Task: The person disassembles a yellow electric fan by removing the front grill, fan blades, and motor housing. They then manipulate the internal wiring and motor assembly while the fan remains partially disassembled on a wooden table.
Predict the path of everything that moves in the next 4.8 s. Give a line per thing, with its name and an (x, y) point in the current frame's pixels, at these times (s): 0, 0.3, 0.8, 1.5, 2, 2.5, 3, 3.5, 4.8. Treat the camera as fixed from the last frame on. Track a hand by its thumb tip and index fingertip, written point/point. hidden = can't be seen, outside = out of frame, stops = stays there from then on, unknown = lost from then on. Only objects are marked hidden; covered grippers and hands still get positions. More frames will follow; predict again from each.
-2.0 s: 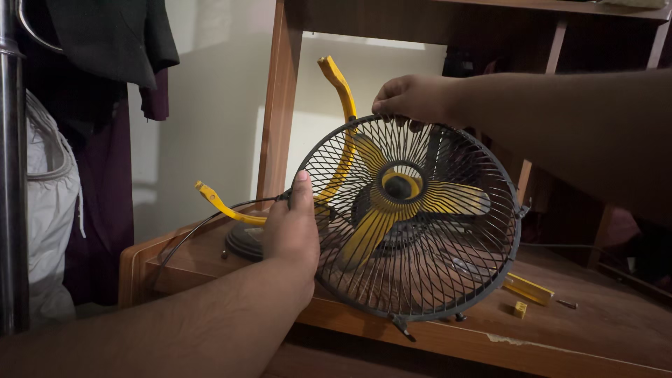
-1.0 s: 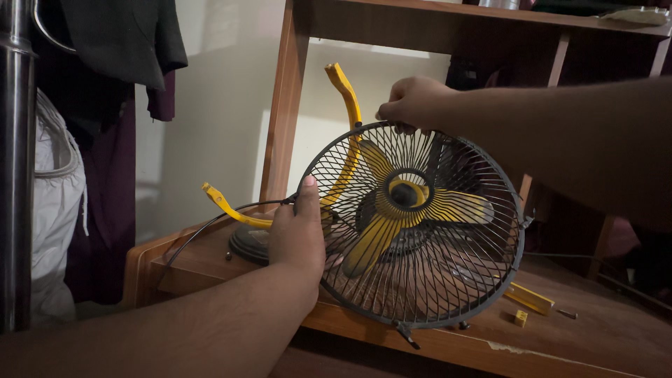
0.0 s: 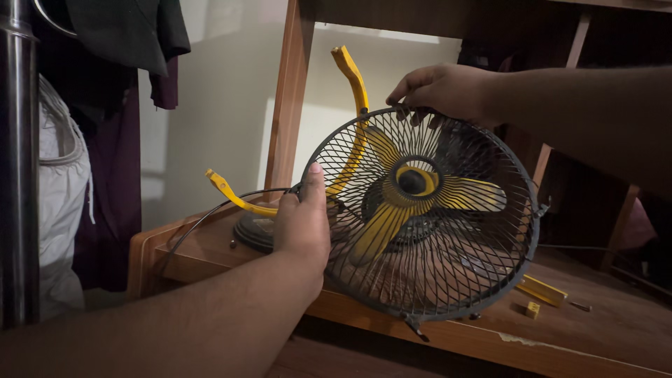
black wire front grill: (422, 212) (419, 212) (419, 215) (407, 207) (419, 209) (425, 198) (447, 199) (440, 200) (437, 163)
yellow three-blade fan propeller: (414, 182) (412, 183) (417, 189) (398, 182) (412, 183) (424, 172) (451, 173) (447, 179) (397, 183)
fan motor with rear wire grill: (402, 215) (400, 215) (411, 216) (406, 210) (422, 217) (426, 213) (439, 211) (433, 215) (402, 201)
black cylindrical motor housing: hidden hidden hidden hidden hidden (428, 234) (435, 228) (428, 229) (414, 222)
left hand: (314, 166)/(297, 201) (312, 166)/(296, 196) (330, 185)/(302, 204) (330, 178)/(309, 197) (352, 171)/(323, 200) (373, 143)/(345, 170) (351, 158)/(361, 175) (338, 175)/(346, 175) (336, 145)/(347, 144)
right hand: (405, 104)/(392, 108) (449, 99)/(443, 105) (546, 183)/(537, 194) (534, 154)/(516, 168) (550, 160)/(538, 164) (551, 147)/(543, 158) (558, 197)/(531, 200) (559, 206)/(552, 207) (552, 172)/(538, 175)

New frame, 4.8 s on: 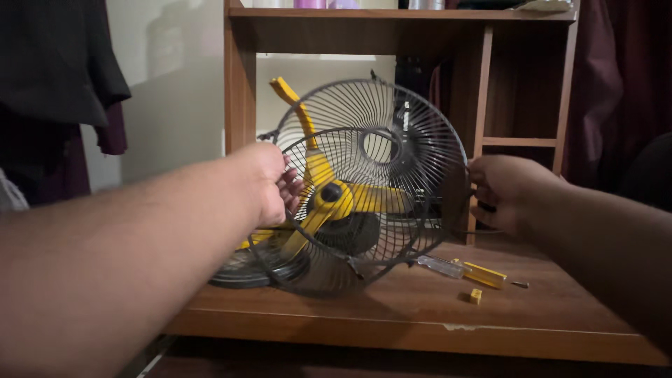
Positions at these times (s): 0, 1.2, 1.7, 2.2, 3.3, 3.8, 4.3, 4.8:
black wire front grill: (372, 170) (409, 194) (415, 195) (431, 185) hidden (656, 228) (528, 251) (502, 259)
left hand: (279, 166)/(288, 163) (292, 167)/(299, 178) (293, 170)/(298, 182) (302, 159)/(308, 171) (598, 226)/(579, 240) (546, 227)/(547, 212) (434, 266)/(435, 241) (270, 231)/(264, 215)
right hand: (468, 165)/(458, 169) (540, 199)/(520, 202) (545, 202)/(521, 201) (557, 197)/(529, 204) (650, 364)/(561, 285) (545, 318)/(584, 272) (633, 279)/(580, 296) (573, 254)/(596, 250)

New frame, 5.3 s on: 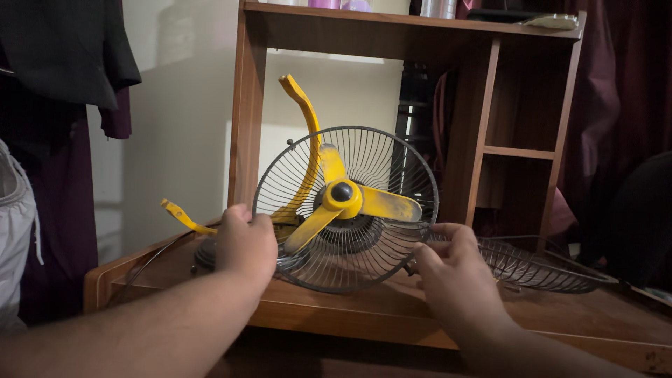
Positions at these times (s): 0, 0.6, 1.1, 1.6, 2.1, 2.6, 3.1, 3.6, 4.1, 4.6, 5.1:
yellow three-blade fan propeller: (342, 195) (372, 198) (372, 198) (366, 198) (369, 199) (371, 199) (375, 200) (369, 199) stops
fan motor with rear wire grill: (345, 210) (365, 211) (362, 212) (358, 213) (359, 214) (362, 215) (365, 217) (361, 216) stops
black cylindrical motor housing: (350, 229) (356, 215) (353, 216) (347, 217) (351, 217) (350, 221) (353, 222) (348, 222) stops
left hand: (261, 213)/(246, 205) (277, 212)/(282, 206) (279, 203)/(285, 215) (271, 199)/(292, 213) (275, 201)/(295, 213) stops
right hand: (418, 244)/(438, 236) (442, 252)/(455, 232) (436, 247)/(456, 230) (454, 256)/(479, 248) (406, 231)/(415, 209) (386, 243)/(386, 256) (390, 241)/(391, 249) (390, 241)/(392, 251) (359, 203)/(371, 193) (368, 197)/(388, 193) (367, 198)/(378, 193)

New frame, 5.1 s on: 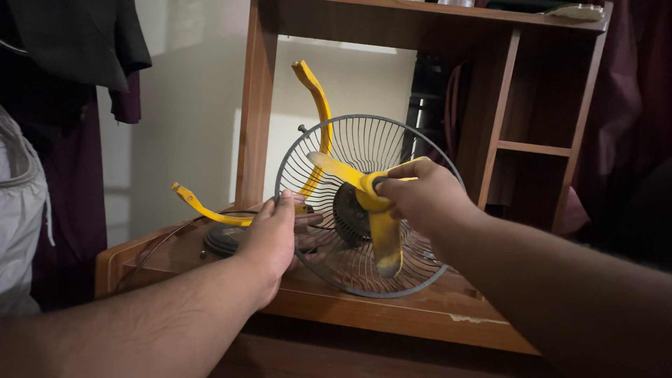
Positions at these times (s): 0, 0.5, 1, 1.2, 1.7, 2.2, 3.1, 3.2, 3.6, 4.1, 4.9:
yellow three-blade fan propeller: (378, 190) (382, 188) (382, 189) (381, 188) (378, 187) (377, 185) (377, 187) (377, 187) (388, 188) (407, 184) (429, 162)
fan motor with rear wire grill: (368, 207) (369, 206) (370, 208) (370, 207) (367, 208) (367, 208) (369, 213) (369, 213) (375, 212) (392, 207) (411, 157)
black cylindrical motor housing: (355, 212) (355, 211) (356, 213) (357, 214) (356, 215) (356, 214) (356, 219) (356, 219) (357, 217) (346, 195) (323, 152)
left hand: (288, 189)/(308, 200) (289, 187)/(308, 197) (291, 188)/(309, 199) (290, 189)/(308, 199) (288, 196)/(299, 207) (288, 194)/(301, 205) (290, 199)/(303, 210) (289, 198)/(299, 208) (315, 198)/(316, 197) (368, 179)/(341, 169) (431, 162)/(401, 109)
right hand: (377, 188)/(389, 183) (356, 207)/(385, 168) (357, 219)/(383, 166) (355, 218)/(381, 174) (358, 214)/(377, 176) (357, 214)/(377, 177) (357, 218)/(374, 181) (357, 219)/(376, 180) (364, 216)/(388, 180) (389, 196)/(402, 183) (400, 164)/(390, 168)

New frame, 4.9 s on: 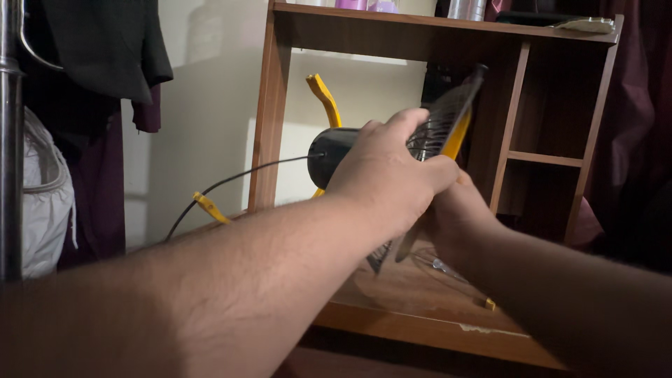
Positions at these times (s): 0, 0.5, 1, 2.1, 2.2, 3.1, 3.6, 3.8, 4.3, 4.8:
yellow three-blade fan propeller: (443, 168) (471, 190) (461, 237) (412, 262) (416, 262) (410, 268) (402, 276) stops
fan motor with rear wire grill: (425, 163) (447, 177) (454, 198) (416, 245) (425, 245) (401, 261) (399, 271) (399, 271) (396, 269) (397, 260)
black cylindrical motor housing: (338, 158) (361, 154) (379, 158) (400, 177) (404, 178) (392, 184) (398, 197) (398, 197) (394, 187) (386, 144)
left hand: (446, 169)/(416, 116) (465, 202)/(463, 142) (470, 217)/(470, 172) (388, 285)/(433, 234) (383, 284)/(428, 235) (415, 180)/(365, 192) (412, 203)/(392, 191) (413, 200)/(389, 184) (398, 186)/(368, 182) (393, 147)/(379, 142)
right hand: (414, 169)/(403, 173) (421, 187)/(400, 196) (422, 235)/(420, 240) (545, 315)/(527, 302) (542, 297)/(521, 299) (522, 283)/(492, 297) (503, 312)/(480, 321) (503, 313)/(476, 326) stops

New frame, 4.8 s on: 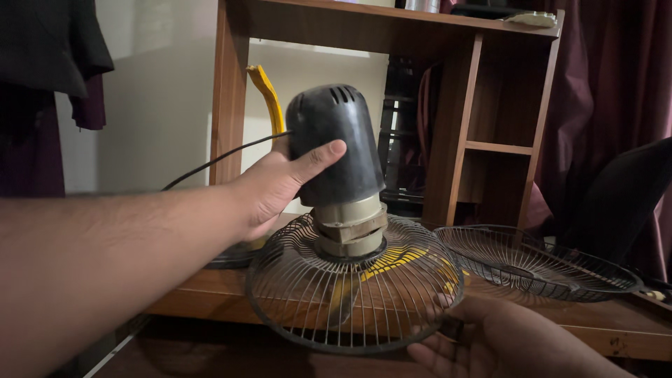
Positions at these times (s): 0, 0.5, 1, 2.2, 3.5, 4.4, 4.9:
black cylindrical motor housing: (335, 145) (300, 118) (244, 91) (238, 115) (230, 141) (228, 159) (231, 168)
left hand: (336, 149)/(332, 142) (306, 119)/(305, 118) (261, 84)/(229, 94) (211, 73)/(245, 106) (196, 112)/(244, 130) (180, 132)/(243, 155) (183, 140)/(247, 164)
right hand: (446, 306)/(426, 321) (449, 305)/(423, 320) (450, 306)/(429, 320) (453, 309)/(430, 323) (454, 263)/(446, 278) (322, 193)/(317, 204) (320, 185)/(317, 200)

